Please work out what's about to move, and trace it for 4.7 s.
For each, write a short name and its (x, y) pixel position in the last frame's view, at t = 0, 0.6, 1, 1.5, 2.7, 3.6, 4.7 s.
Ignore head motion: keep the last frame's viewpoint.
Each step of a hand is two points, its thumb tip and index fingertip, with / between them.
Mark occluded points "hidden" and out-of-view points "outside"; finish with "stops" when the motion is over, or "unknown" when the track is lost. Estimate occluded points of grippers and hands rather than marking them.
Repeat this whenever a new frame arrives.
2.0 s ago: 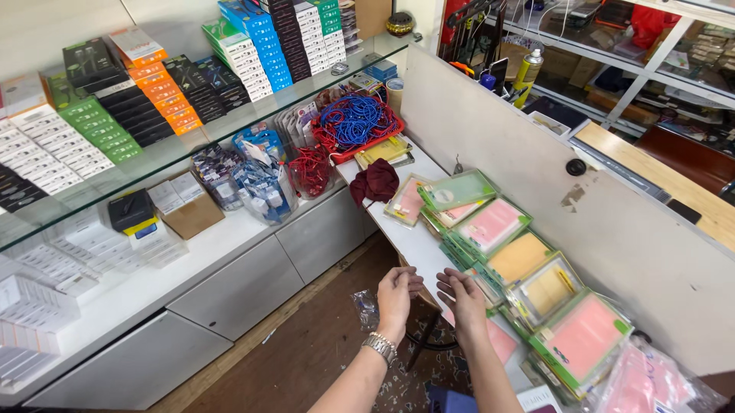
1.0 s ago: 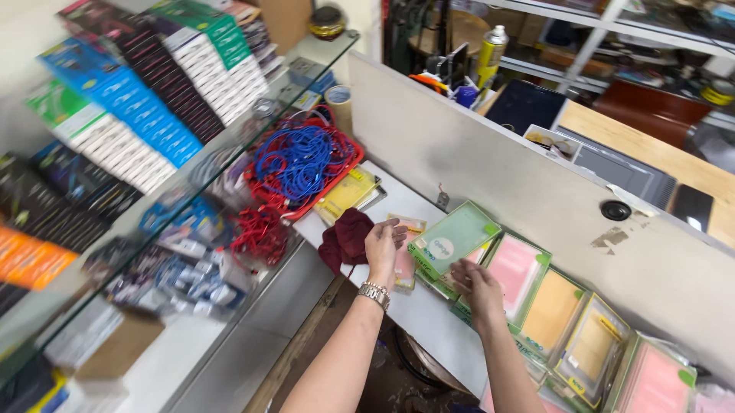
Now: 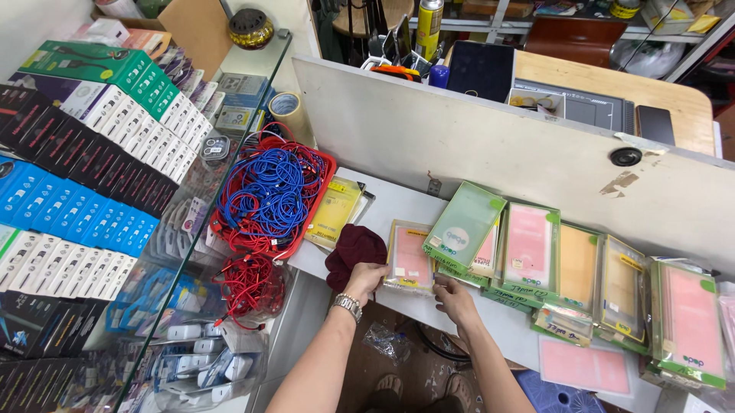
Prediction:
left hand: (390, 267)/(391, 270) (396, 266)/(389, 256) (582, 320)/(585, 315) outside outside outside outside
right hand: (436, 286)/(434, 281) (437, 291)/(435, 283) (606, 343)/(593, 323) outside unknown

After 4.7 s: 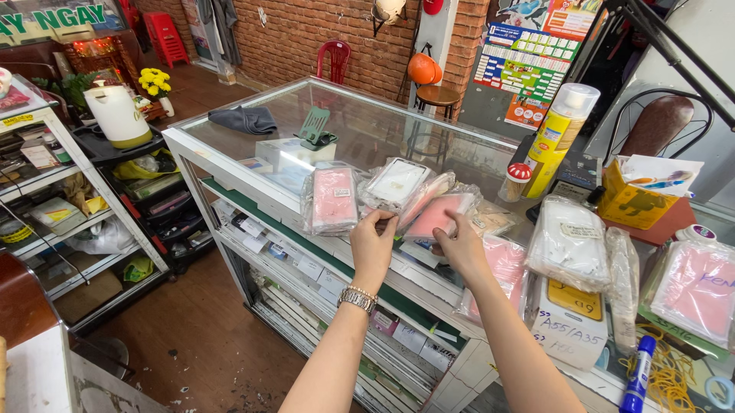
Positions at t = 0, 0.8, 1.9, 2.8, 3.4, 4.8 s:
left hand: (395, 217)/(392, 217) (356, 225)/(359, 217) outside outside outside outside
right hand: (436, 231)/(449, 213) (421, 226)/(424, 216) outside outside outside outside

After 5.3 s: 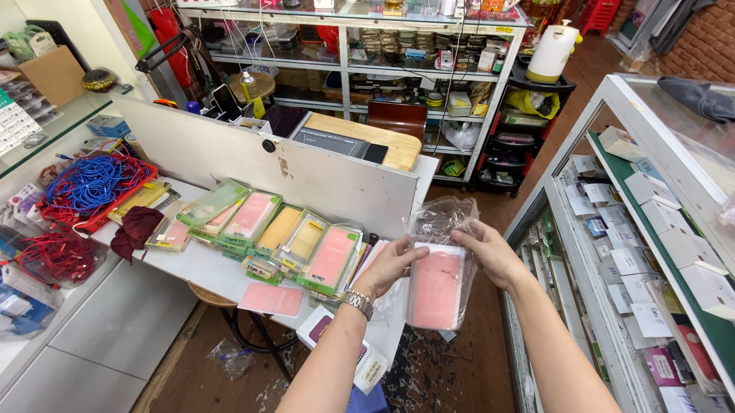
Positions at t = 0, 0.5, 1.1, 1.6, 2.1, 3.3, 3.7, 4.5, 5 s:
plastic bag of pink phone cases with blue handwriting: (436, 281) (424, 300) (440, 302) (425, 287) (445, 286) (491, 366) outside outside outside
left hand: (425, 251)/(428, 242) (415, 251)/(424, 245) (422, 262)/(429, 252) (420, 263)/(415, 248) (442, 251)/(440, 250) (511, 323)/(516, 329) outside outside outside
right hand: (453, 235)/(448, 225) (447, 266)/(434, 258) (452, 266)/(449, 256) (431, 271)/(432, 254) (452, 281)/(450, 268) (539, 353)/(539, 355) outside outside outside

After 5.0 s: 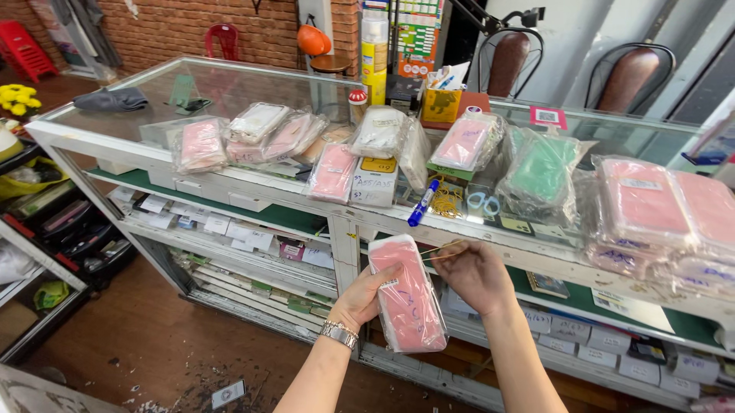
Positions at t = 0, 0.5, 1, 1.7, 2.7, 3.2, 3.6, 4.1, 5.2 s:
plastic bag of pink phone cases with blue handwriting: (407, 295) (370, 330) (390, 341) (464, 322) (661, 195) (632, 201) hidden hidden hidden
left hand: (400, 266)/(409, 257) (389, 313)/(394, 307) (392, 314)/(401, 307) (446, 286)/(443, 270) (586, 238)/(587, 217) (375, 257)/(386, 255) (278, 284)/(291, 280) (245, 223)/(256, 221) outside
right hand: (465, 240)/(457, 245) (359, 331)/(355, 310) (426, 282)/(418, 285) (490, 271)/(486, 268) (622, 210)/(643, 197) (402, 260)/(403, 255) (300, 291)/(301, 285) (264, 231)/(264, 225) outside

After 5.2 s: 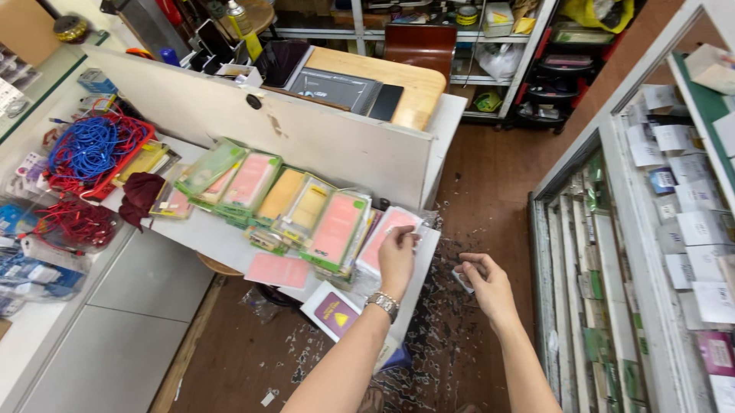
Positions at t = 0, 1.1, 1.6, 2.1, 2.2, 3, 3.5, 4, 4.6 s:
plastic bag of pink phone cases with white label: (386, 239) (409, 240) (440, 254) (462, 243) (463, 244) (389, 214) (389, 215) (389, 224) (381, 226)
left hand: (407, 234)/(411, 229) (392, 243)/(386, 234) (424, 253)/(420, 241) (448, 253)/(427, 224) (449, 254)/(425, 226) (384, 227)/(374, 196) (388, 233)/(376, 203) (364, 210)/(374, 214) (375, 248)/(361, 221)
right hand: (466, 265)/(461, 258) (411, 245)/(411, 240) (443, 259)/(438, 262) (465, 256)/(466, 248) (465, 256)/(465, 248) (388, 231)/(405, 205) (390, 229)/(404, 209) (421, 222)/(429, 201) (405, 199)/(408, 195)

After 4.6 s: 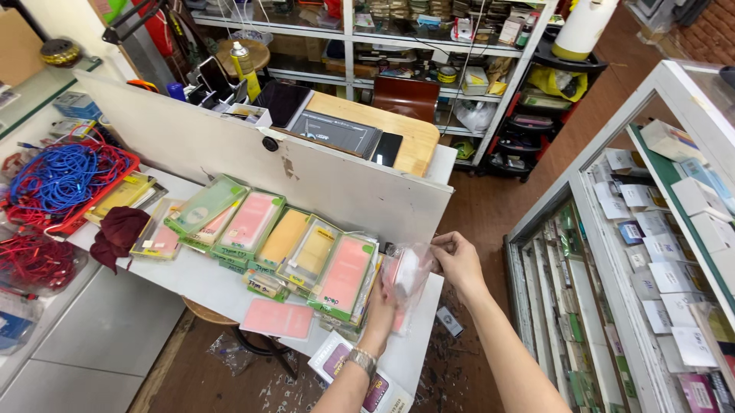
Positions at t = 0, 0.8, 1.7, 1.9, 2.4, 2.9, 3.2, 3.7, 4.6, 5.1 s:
plastic bag of pink phone cases with white label: (407, 275) (399, 273) (398, 281) (412, 279) (526, 369) outside outside outside outside outside
left hand: (396, 297)/(377, 268) (389, 260)/(387, 255) (400, 289)/(389, 252) (406, 293)/(399, 272) (530, 325)/(534, 319) outside outside outside outside outside/(497, 384)
right hand: (434, 248)/(435, 244) (418, 255)/(418, 256) (404, 292)/(395, 268) (416, 293)/(416, 269) (556, 349)/(574, 337) outside outside outside outside outside/(454, 409)

